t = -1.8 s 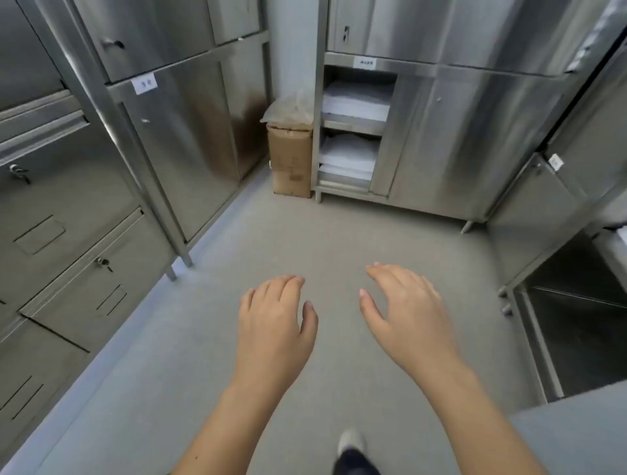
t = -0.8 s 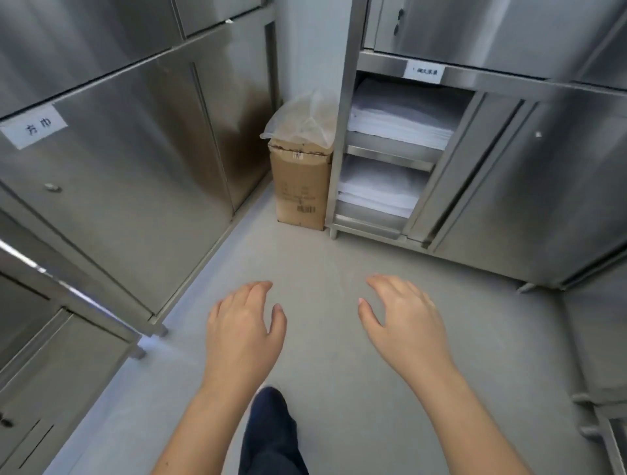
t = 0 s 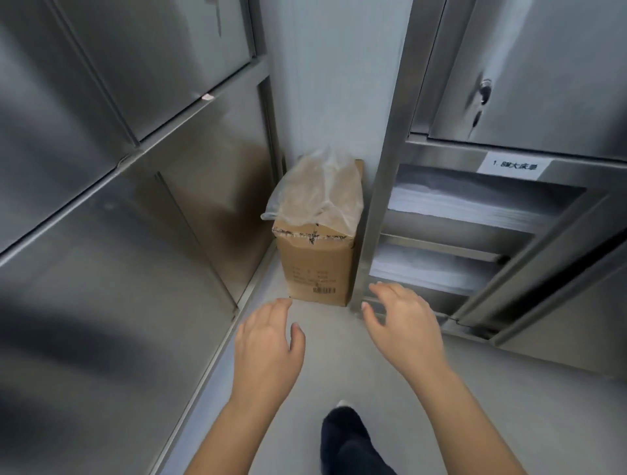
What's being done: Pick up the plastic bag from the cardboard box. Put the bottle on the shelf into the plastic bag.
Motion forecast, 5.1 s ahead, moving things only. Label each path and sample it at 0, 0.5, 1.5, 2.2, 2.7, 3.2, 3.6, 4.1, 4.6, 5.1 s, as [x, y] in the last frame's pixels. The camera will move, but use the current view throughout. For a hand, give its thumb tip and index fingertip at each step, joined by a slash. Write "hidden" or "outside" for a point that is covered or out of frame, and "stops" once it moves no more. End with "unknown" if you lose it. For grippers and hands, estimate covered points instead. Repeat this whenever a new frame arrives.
translucent plastic bag: [317, 193] [317, 193] [321, 189] [316, 186] [306, 196] [306, 210] [310, 224] [348, 262] [413, 373] outside
left hand: [293, 321]/[290, 295] [285, 219]/[283, 210] [295, 193]/[298, 191] [295, 180]/[296, 177] [293, 172]/[294, 167] [281, 171]/[283, 171] [293, 171]/[294, 170] [343, 199]/[343, 197] [437, 294]/[430, 292] outside
right hand: [365, 300]/[370, 279] [335, 215]/[338, 210] [335, 210]/[339, 210] [323, 187]/[323, 191] [321, 149]/[319, 152] [340, 155]/[334, 152] [357, 179]/[351, 176] [416, 237]/[410, 238] [542, 430]/[531, 418] outside

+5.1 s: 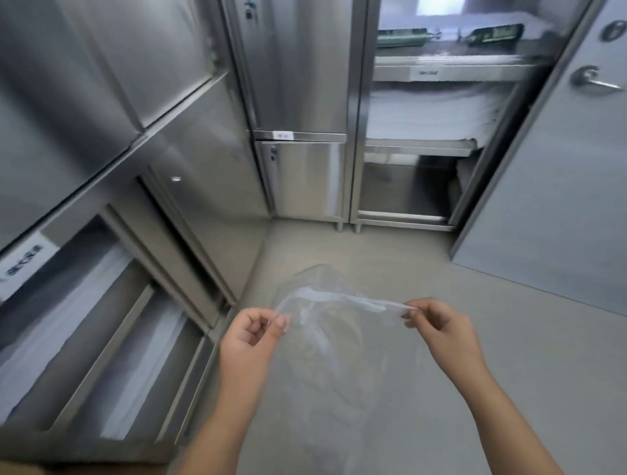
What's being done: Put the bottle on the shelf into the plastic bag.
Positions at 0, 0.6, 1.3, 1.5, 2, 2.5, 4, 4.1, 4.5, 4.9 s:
translucent plastic bag: [331, 367] [377, 285] [355, 184] [382, 163] [442, 96] [448, 63] [467, 48] [467, 47] [466, 49] [458, 51]
left hand: [283, 319]/[280, 320] [319, 227]/[321, 227] [335, 149]/[339, 146] [361, 126]/[364, 124] [411, 67]/[415, 63] [409, 35]/[412, 34] [432, 26]/[438, 26] [431, 27]/[438, 25] [427, 28]/[434, 27] [435, 25]/[439, 26]
right hand: [411, 312]/[401, 314] [415, 252]/[406, 252] [408, 165]/[401, 164] [431, 144]/[425, 143] [471, 82]/[467, 81] [458, 38]/[454, 40] [473, 44]/[470, 28] [473, 44]/[470, 27] [470, 45]/[469, 30] [479, 26]/[487, 6]

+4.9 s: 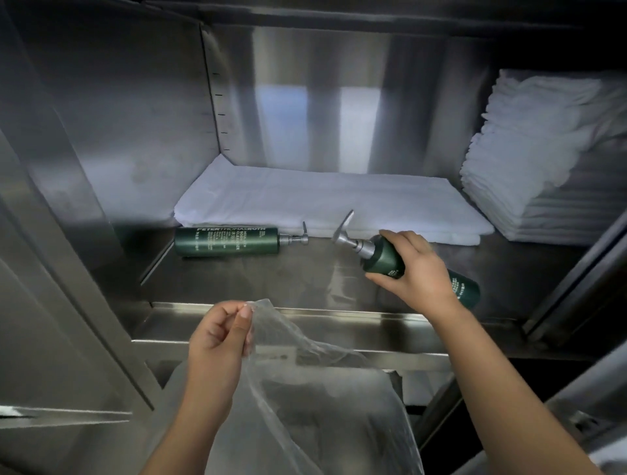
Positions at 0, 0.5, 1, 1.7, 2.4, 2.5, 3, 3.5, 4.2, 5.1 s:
translucent plastic bag: [304, 402] [326, 420] [336, 448] [321, 446] [276, 415] [272, 417] [226, 428] [209, 432] [217, 436] [231, 449]
green pump bottle: [419, 273] [417, 333] [365, 411] outside hidden hidden hidden hidden hidden outside
green pump bottle: [228, 241] [228, 241] [228, 241] [228, 241] [228, 241] [228, 241] [227, 240] [227, 240] [229, 239] [243, 293]
left hand: [246, 306]/[255, 310] [280, 303]/[288, 308] [287, 308]/[296, 314] [285, 325]/[293, 333] [211, 320]/[223, 327] [203, 322]/[216, 329] [160, 347]/[172, 354] [136, 362]/[149, 367] [133, 363]/[150, 366] [149, 354]/[163, 356]
right hand: [367, 274]/[380, 233] [399, 300]/[421, 259] [355, 380]/[369, 340] [330, 392]/[333, 372] [281, 302]/[279, 285] [275, 289]/[275, 270] [249, 250]/[252, 234] [252, 253]/[250, 232] [255, 261]/[251, 227] [273, 330]/[270, 283]

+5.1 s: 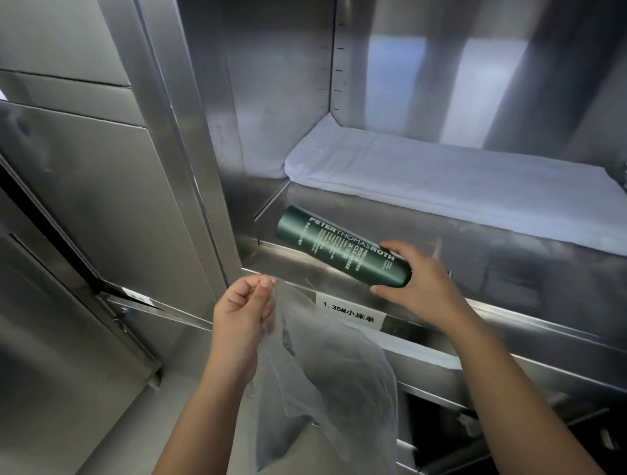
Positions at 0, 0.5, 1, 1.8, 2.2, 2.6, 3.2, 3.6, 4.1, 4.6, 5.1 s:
translucent plastic bag: [323, 382] [326, 404] [333, 415] [346, 390] [324, 392] [351, 393] [343, 393] [322, 396] [307, 418] outside outside
green pump bottle: [277, 436] [275, 437] [290, 442] [299, 438] [296, 459] [304, 453] [298, 447] [267, 462] [296, 441] outside outside
green pump bottle: [344, 249] [375, 328] [380, 370] [341, 396] hidden hidden hidden hidden [300, 423] outside outside
left hand: [265, 280]/[277, 284] [272, 288]/[281, 294] [284, 290]/[293, 295] [304, 286]/[314, 295] [307, 296]/[317, 303] [303, 292]/[314, 301] [295, 288]/[306, 296] [274, 292]/[283, 300] [255, 317]/[256, 329] [355, 381]/[357, 398] outside
right hand: [371, 290]/[376, 244] [404, 381]/[406, 326] [416, 426]/[417, 367] [341, 382]/[332, 360] [376, 393]/[367, 374] [424, 409]/[424, 385] [438, 442]/[438, 439] [418, 438]/[414, 433] [398, 428]/[392, 434] outside outside

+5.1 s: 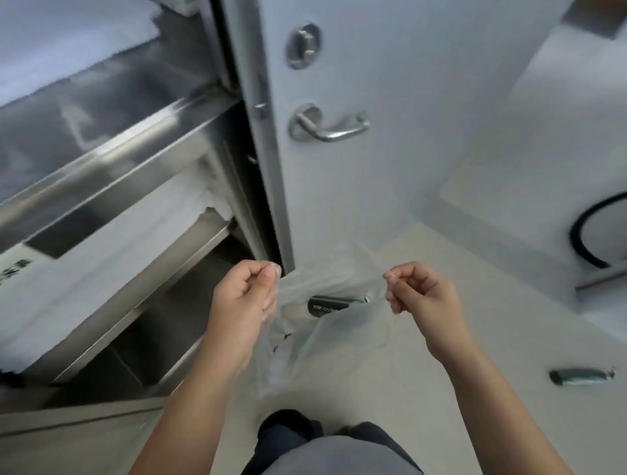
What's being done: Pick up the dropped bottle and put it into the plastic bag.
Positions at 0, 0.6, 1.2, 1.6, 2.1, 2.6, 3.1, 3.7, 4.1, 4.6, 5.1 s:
translucent plastic bag: [323, 318] [579, 381] outside outside outside outside outside outside outside outside outside
green pump bottle: [306, 338] [588, 405] outside outside outside outside outside outside outside outside outside
green pump bottle: [333, 307] [626, 388] outside outside outside outside outside outside outside outside outside
left hand: [269, 266]/[282, 276] [542, 291]/[550, 304] outside outside outside outside outside outside outside outside outside
right hand: [386, 276]/[385, 281] outside outside outside outside outside outside outside outside outside outside

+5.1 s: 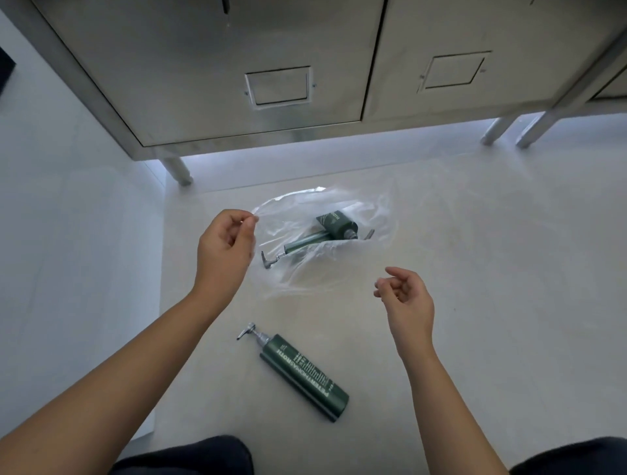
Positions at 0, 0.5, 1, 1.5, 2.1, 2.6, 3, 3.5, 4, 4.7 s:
green pump bottle: [304, 377] [304, 377] [300, 373] [296, 373] [303, 372] [344, 356] [384, 354] [339, 285] [327, 289] [296, 243]
left hand: [249, 217]/[257, 221] [252, 232]/[258, 238] [260, 235]/[265, 242] [262, 240]/[267, 246] [257, 238]/[264, 245] [248, 232]/[254, 238] [239, 222]/[244, 228] [247, 226]/[254, 232] [237, 214]/[244, 220] [242, 217]/[250, 221]
right hand: [379, 280]/[383, 269] [331, 366]/[337, 353] [314, 403]/[322, 371] [309, 405]/[315, 371] [322, 391]/[324, 368] [369, 380]/[369, 351] [426, 380]/[409, 345] [356, 294]/[367, 283] [341, 296]/[353, 286] [298, 236]/[309, 241]

